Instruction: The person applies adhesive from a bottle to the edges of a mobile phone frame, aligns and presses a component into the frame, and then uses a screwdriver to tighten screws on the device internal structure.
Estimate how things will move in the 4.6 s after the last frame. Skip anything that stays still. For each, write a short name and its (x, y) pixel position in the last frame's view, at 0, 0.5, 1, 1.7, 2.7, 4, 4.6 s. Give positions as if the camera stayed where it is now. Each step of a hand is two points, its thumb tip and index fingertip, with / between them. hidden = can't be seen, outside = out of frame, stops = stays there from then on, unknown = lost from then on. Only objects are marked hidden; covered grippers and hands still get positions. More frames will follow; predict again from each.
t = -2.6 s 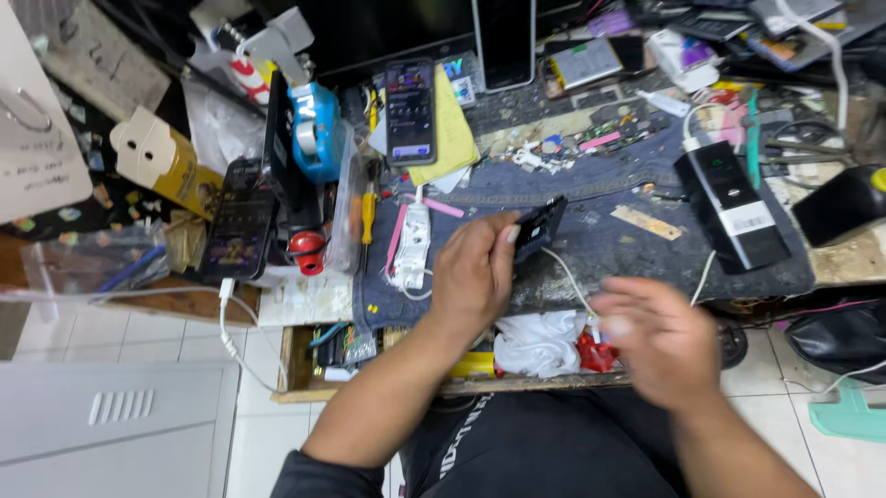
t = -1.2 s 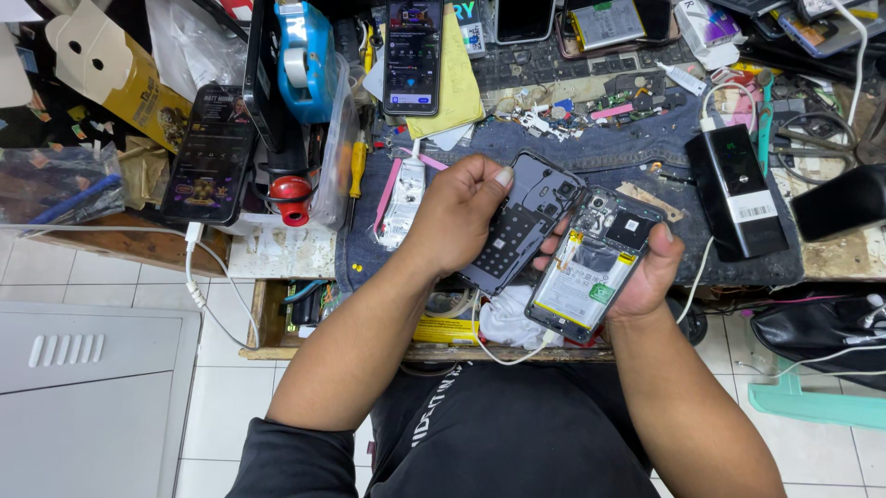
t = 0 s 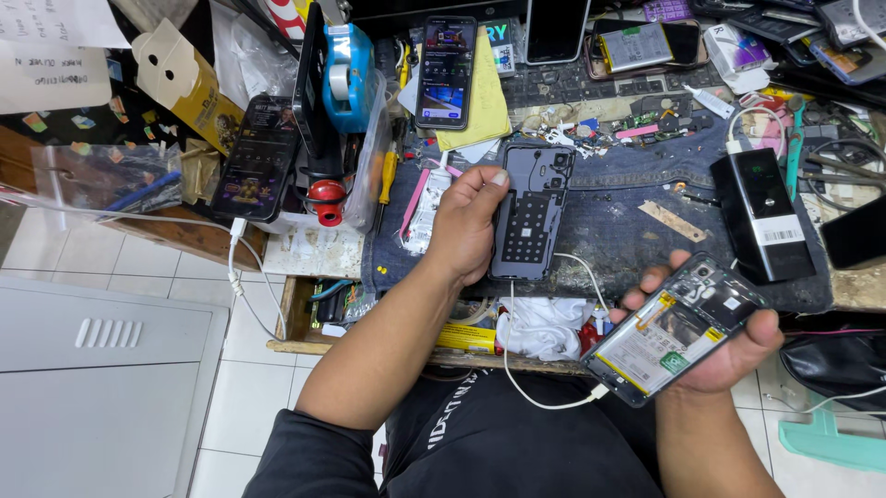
dark grey phone back cover: (533, 212) (520, 218) (471, 228) (289, 308) (387, 318) (380, 330) (445, 397)
opened phone with exposed battery: (673, 329) (658, 300) (610, 237) (552, 235) stops
blue-handled tool with metal shaft: hidden hidden hidden hidden (521, 323) (540, 327) (662, 428)
crumpled white cloth: (543, 328) (543, 328) (543, 328) (543, 328) (547, 313) (513, 329) (513, 329)
left hand: (504, 178)/(513, 179) (483, 184)/(499, 178) (444, 203)/(446, 190) (192, 317)/(253, 289) (311, 303)/(357, 285) (293, 318)/(359, 273) (394, 387)/(466, 354)
right hand: (782, 321)/(677, 270) (724, 263)/(673, 240) (640, 204)/(642, 186) (595, 366)/(590, 356) (529, 358)/(520, 345) (556, 346)/(554, 312) (688, 462)/(662, 414)

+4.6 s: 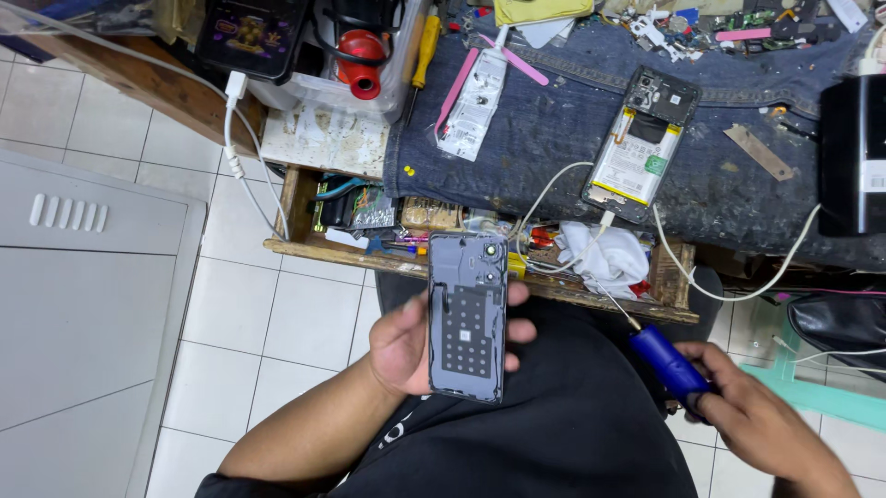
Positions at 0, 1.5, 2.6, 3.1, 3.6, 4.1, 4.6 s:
dark grey phone back cover: (467, 317) (500, 76) (503, 97) (532, 115) (536, 124) (526, 121) (522, 122)
blue-handled tool with metal shaft: (667, 362) (602, 291) (614, 277) (628, 280) (627, 289) (638, 287) (632, 281)
left hand: (411, 302)/(493, 272) (414, 74)/(546, 32) (418, 85)/(543, 50) (470, 72)/(576, 77) (478, 70)/(583, 87) (464, 67)/(572, 88) (460, 75)/(567, 84)
right hand: (686, 396)/(666, 348) (597, 303)/(588, 260) (601, 292)/(617, 240) (609, 294)/(631, 238) (609, 303)/(623, 246) (618, 300)/(636, 243) (614, 294)/(634, 240)

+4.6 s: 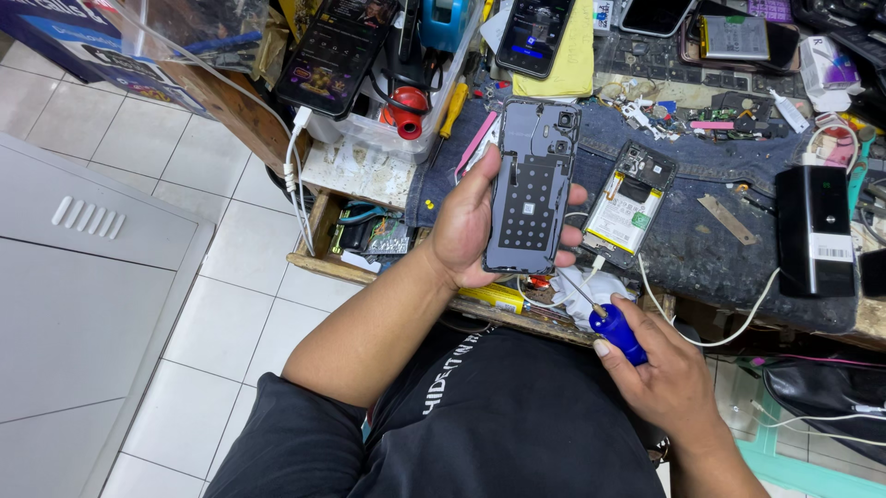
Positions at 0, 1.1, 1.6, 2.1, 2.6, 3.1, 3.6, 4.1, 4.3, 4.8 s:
dark grey phone back cover: (532, 187) (517, 184) (495, 180) (494, 183) (496, 188) (500, 185) (507, 189) (494, 179) stops
blue-handled tool with metal shaft: (615, 331) (594, 330) (589, 330) (589, 331) (602, 321) (586, 331) (584, 328) (575, 339) stops
left hand: (487, 147)/(568, 163) (465, 151)/(548, 159) (426, 184)/(514, 147) (428, 196)/(511, 144) (431, 190)/(517, 149) (432, 187)/(522, 147) (435, 188)/(529, 152) (424, 184)/(520, 140) (423, 185)/(518, 141) (430, 187)/(524, 149)
right hand: (598, 344)/(617, 297) (579, 340)/(598, 295) (574, 342)/(593, 298) (571, 342)/(593, 300) (585, 327)/(611, 287) (568, 342)/(590, 299) (567, 339)/(588, 294) (556, 351)/(571, 304) stops

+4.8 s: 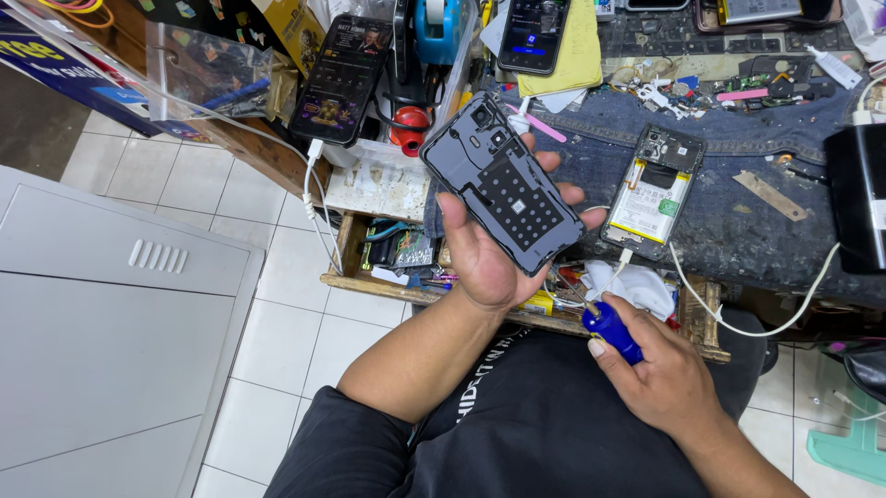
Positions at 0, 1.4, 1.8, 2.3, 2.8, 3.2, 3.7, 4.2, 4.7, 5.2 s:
dark grey phone back cover: (501, 184) (513, 180) (522, 181) (517, 182) (527, 186) (540, 192) (563, 204) (587, 221) (574, 206) (558, 199)
blue-handled tool with metal shaft: (611, 331) (605, 351) (605, 329) (615, 328) (605, 331) (604, 338) stops
left hand: (433, 202)/(523, 149) (450, 193)/(533, 140) (460, 193)/(543, 153) (457, 189)/(541, 160) (470, 189)/(553, 164) (478, 190)/(567, 169) (502, 192)/(598, 184) (514, 203)/(621, 202) (498, 195)/(610, 186) (484, 196)/(594, 174)
right hand: (593, 343)/(606, 294) (595, 369)/(598, 317) (595, 345)/(602, 299) (600, 341)/(613, 296) (592, 346)/(602, 300) stops

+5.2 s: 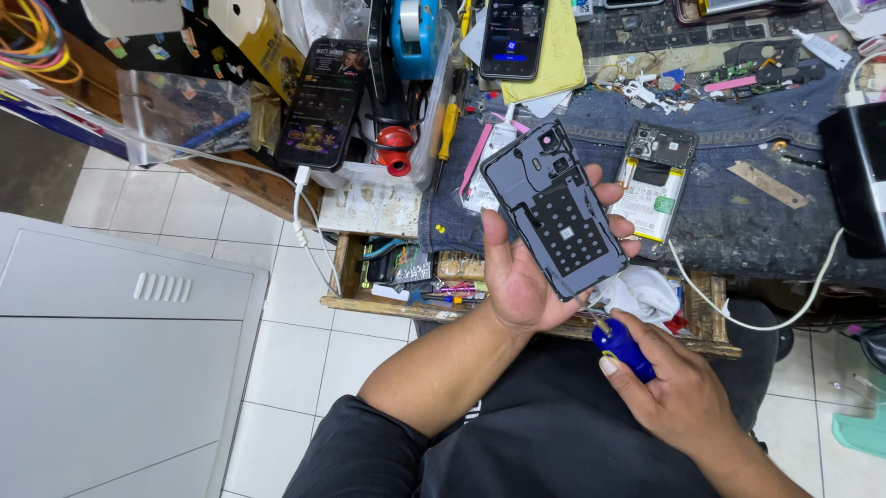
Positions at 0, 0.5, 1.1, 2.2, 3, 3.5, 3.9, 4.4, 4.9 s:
dark grey phone back cover: (554, 210) (549, 203) (499, 184) (544, 226) (544, 231) stops
blue-handled tool with metal shaft: (620, 347) (621, 349) (650, 336) (659, 326) (663, 321) (667, 321) (659, 326) stops
left hand: (478, 213)/(589, 182) (473, 213)/(578, 175) (483, 197)/(519, 142) (556, 231)/(616, 202) (552, 237)/(609, 210) (555, 242)/(615, 221) (551, 234)/(603, 213) (556, 238)/(610, 218) (549, 238)/(600, 212)
right hand: (605, 361)/(616, 310) (604, 363)/(615, 312) (638, 350)/(646, 305) (641, 338)/(663, 289) (646, 332)/(666, 287) (649, 330)/(670, 287) (644, 338)/(664, 292) stops

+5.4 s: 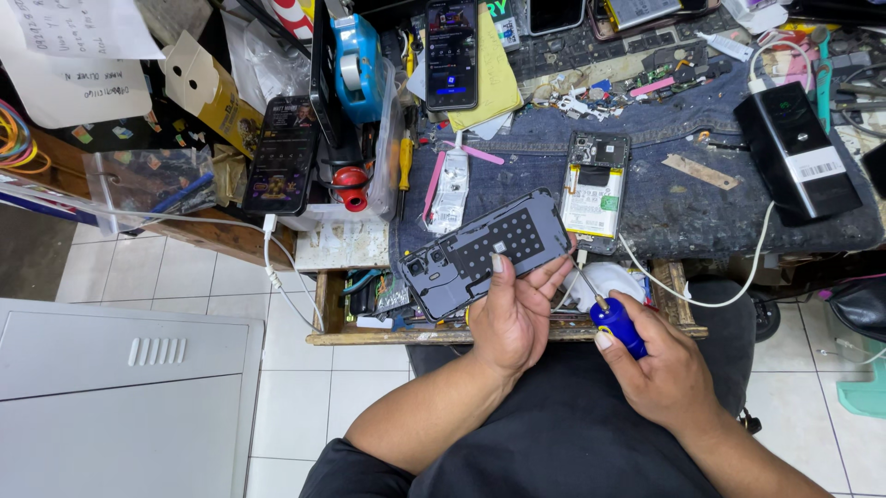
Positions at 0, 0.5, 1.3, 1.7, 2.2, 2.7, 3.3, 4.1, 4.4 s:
dark grey phone back cover: (486, 255) (487, 249) (498, 243) (502, 245) (495, 249) (482, 246) (474, 245) (463, 243) (458, 231)
blue-handled tool with metal shaft: (615, 325) (618, 327) (612, 333) (609, 337) (633, 331) (610, 360) (673, 373) (606, 334) (586, 327)
left hand: (496, 257)/(540, 228) (499, 253)/(541, 233) (505, 252)/(545, 255) (508, 257)/(543, 262) (503, 263)/(527, 260) (514, 278)/(530, 265) (503, 284)/(509, 262) (473, 284)/(474, 271) (488, 288)/(484, 259)
right hand: (601, 337)/(613, 293) (602, 339)/(613, 296) (598, 347)/(607, 304) (593, 350)/(602, 306) (619, 341)/(632, 298) (597, 377)/(604, 324) (665, 395)/(664, 345) (596, 350)/(602, 304) (578, 343)/(586, 297)

